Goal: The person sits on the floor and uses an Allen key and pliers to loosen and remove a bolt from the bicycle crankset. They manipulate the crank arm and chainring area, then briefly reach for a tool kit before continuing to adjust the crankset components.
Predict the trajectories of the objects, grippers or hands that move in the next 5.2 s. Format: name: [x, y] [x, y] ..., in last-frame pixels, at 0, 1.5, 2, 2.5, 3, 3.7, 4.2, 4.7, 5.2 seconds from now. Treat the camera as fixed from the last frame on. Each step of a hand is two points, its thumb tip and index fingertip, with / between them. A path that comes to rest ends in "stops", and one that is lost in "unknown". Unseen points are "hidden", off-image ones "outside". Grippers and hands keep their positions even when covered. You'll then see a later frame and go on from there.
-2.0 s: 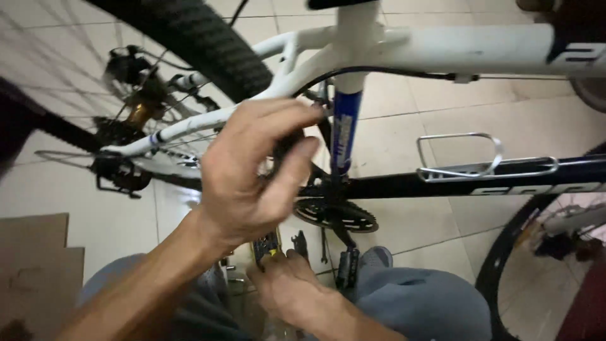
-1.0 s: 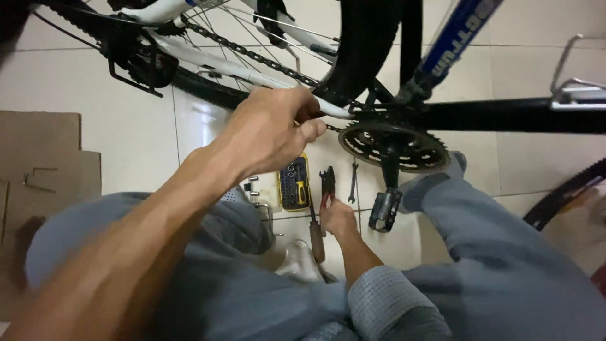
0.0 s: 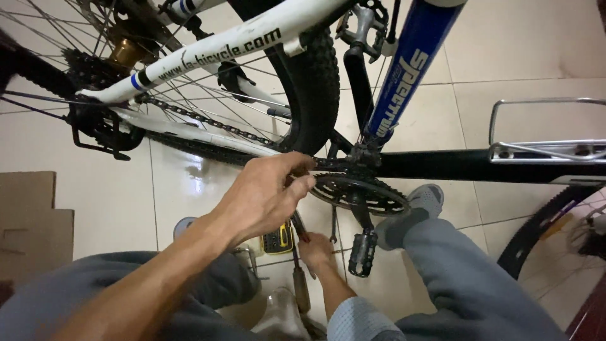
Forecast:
red-handled pliers: [300, 229] [388, 253] [442, 180] [435, 170] [434, 166] [433, 165] [454, 140] [448, 161] [438, 160]
left hand: [309, 176]/[313, 166] [363, 140]/[351, 147] [355, 138]/[350, 146] [358, 138]/[350, 144] [366, 133]/[353, 141] [308, 183]/[298, 187] [235, 243]/[230, 240] [246, 249]/[250, 252] [246, 260]/[248, 262]
right hand: [305, 242]/[303, 253] [393, 283]/[393, 279] [457, 210]/[474, 196] [447, 193]/[477, 185] [445, 188]/[489, 176] [480, 184]/[482, 162] [480, 193]/[469, 172] [483, 168]/[488, 159] [482, 171]/[492, 167]

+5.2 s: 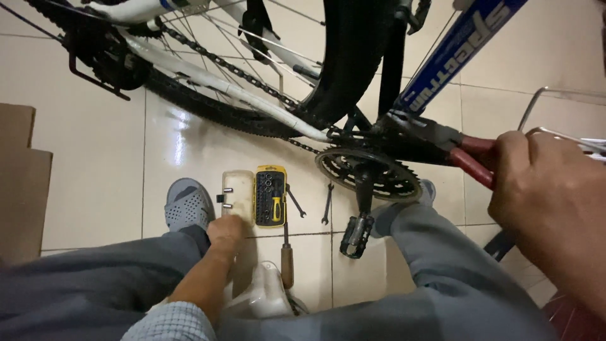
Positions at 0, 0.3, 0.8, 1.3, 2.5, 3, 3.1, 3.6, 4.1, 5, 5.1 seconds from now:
bent metal key wrench with socket: hidden hidden [297, 189] [342, 127] [339, 146] [332, 151] [333, 152] [335, 153] [334, 153] stops
left hand: [235, 229]/[236, 232] [234, 232]/[235, 233] [301, 171]/[314, 181] [347, 116]/[358, 116] [360, 120]/[359, 130] [363, 118]/[355, 129] stops
right hand: [505, 157]/[515, 154] [506, 165]/[511, 146] [509, 171]/[512, 156] [496, 170]/[510, 151] [497, 173]/[506, 153] [499, 179]/[498, 160] [494, 176]/[494, 158] [491, 176]/[496, 154] [511, 167]/[516, 135] [520, 189]/[507, 145] [513, 194]/[510, 143]

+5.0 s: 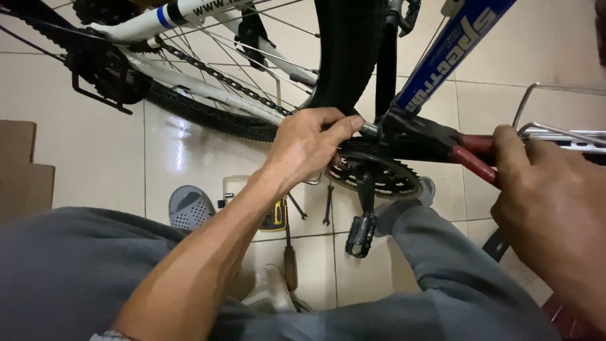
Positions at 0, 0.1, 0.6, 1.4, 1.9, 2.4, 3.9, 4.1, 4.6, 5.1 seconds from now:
bent metal key wrench with socket: [328, 155] [328, 156] [328, 156] [327, 155] [326, 155] [335, 133] [343, 132] [332, 146] [345, 141] [353, 131]
left hand: [361, 117]/[357, 132] [360, 117]/[354, 130] [359, 117]/[353, 134] [359, 117]/[353, 133] [358, 117]/[351, 129] [342, 121]/[342, 118] [351, 122]/[353, 121] [356, 120]/[355, 120] [349, 128]/[353, 129] [360, 121]/[364, 119]
right hand: [516, 182]/[501, 139] [509, 186]/[504, 137] [509, 186]/[503, 130] [484, 170]/[485, 147] [490, 187]/[501, 157] [491, 188]/[500, 154] [490, 177]/[499, 151] [492, 181]/[497, 145] [492, 171]/[500, 150] [489, 179]/[500, 150]

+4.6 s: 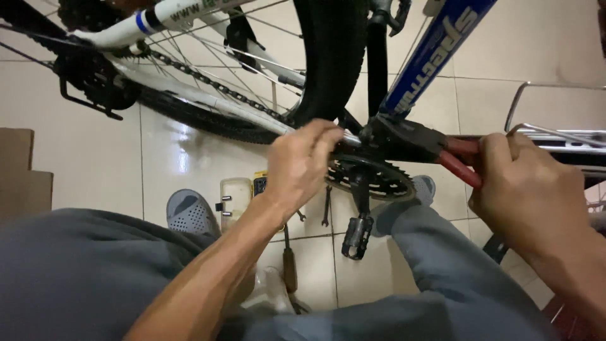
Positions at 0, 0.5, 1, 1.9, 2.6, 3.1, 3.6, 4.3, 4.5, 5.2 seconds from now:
bent metal key wrench with socket: [333, 144] [339, 135] [338, 135] [334, 138] [319, 158] [324, 148] [334, 161] [335, 159] [335, 161] [333, 166]
left hand: [336, 131]/[342, 131] [346, 124]/[350, 122] [343, 126]/[345, 124] [344, 125]/[333, 143] [350, 120]/[349, 133] [327, 120]/[348, 120] [332, 142]/[346, 120] [332, 138]/[350, 122] [335, 151]/[350, 119] [328, 164]/[339, 129]
right hand: [484, 172]/[492, 151] [482, 180]/[493, 151] [478, 187]/[493, 149] [485, 167]/[488, 145] [459, 158]/[481, 155] [460, 164]/[477, 155] [460, 162]/[479, 156] [469, 174]/[478, 152] [470, 180]/[481, 156] [474, 177]/[472, 145]

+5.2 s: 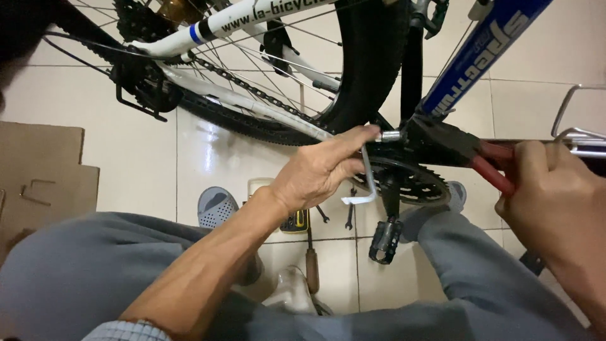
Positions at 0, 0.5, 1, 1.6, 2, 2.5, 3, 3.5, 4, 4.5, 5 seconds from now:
bent metal key wrench with socket: [366, 168] [341, 142] [336, 129] [355, 135] [350, 169] [338, 155] [360, 139] [367, 135] [365, 130] [363, 132] [356, 160]
left hand: [361, 166]/[374, 131] [360, 150]/[360, 137] [332, 130]/[336, 130] [329, 161]/[327, 166] [344, 202]/[361, 166] [337, 168]/[347, 160] [360, 137]/[369, 125] [372, 132]/[378, 125] [370, 128]/[375, 119] [373, 128]/[375, 118] [377, 132]/[376, 124]
right hand: [515, 182]/[513, 149] [515, 184]/[513, 150] [517, 198]/[510, 155] [511, 189]/[512, 155] [508, 190]/[518, 155] [507, 193]/[514, 152] [503, 184]/[513, 156] [504, 186]/[514, 155] [500, 172]/[517, 158] [508, 160]/[523, 158] [514, 174]/[525, 158]

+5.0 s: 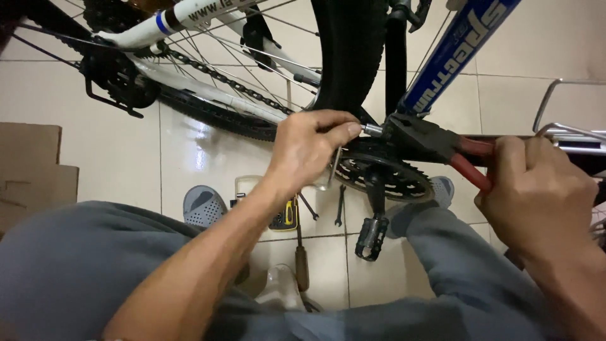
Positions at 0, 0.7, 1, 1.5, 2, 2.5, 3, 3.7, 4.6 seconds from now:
red-handled pliers: [455, 151] [446, 150] [445, 149] [446, 150] [445, 153] stops
bent metal key wrench with socket: [336, 158] [337, 148] [342, 148] [353, 89] [354, 91] [340, 98] [341, 109] [361, 152] [348, 133]
left hand: [357, 129]/[357, 121] [339, 126]/[357, 115] [341, 140]/[357, 110] [350, 107]/[358, 126] [349, 116]/[355, 114] [345, 127]/[353, 123] [339, 136]/[342, 124] [345, 162]/[351, 154] [357, 130]/[368, 119]
right hand: [495, 171]/[506, 155] [469, 183]/[484, 160] [463, 172]/[483, 163] [463, 177]/[480, 164] [454, 170]/[473, 171] [457, 186]/[471, 168] [456, 182]/[471, 166] [455, 185]/[470, 166] [456, 179]/[470, 168]

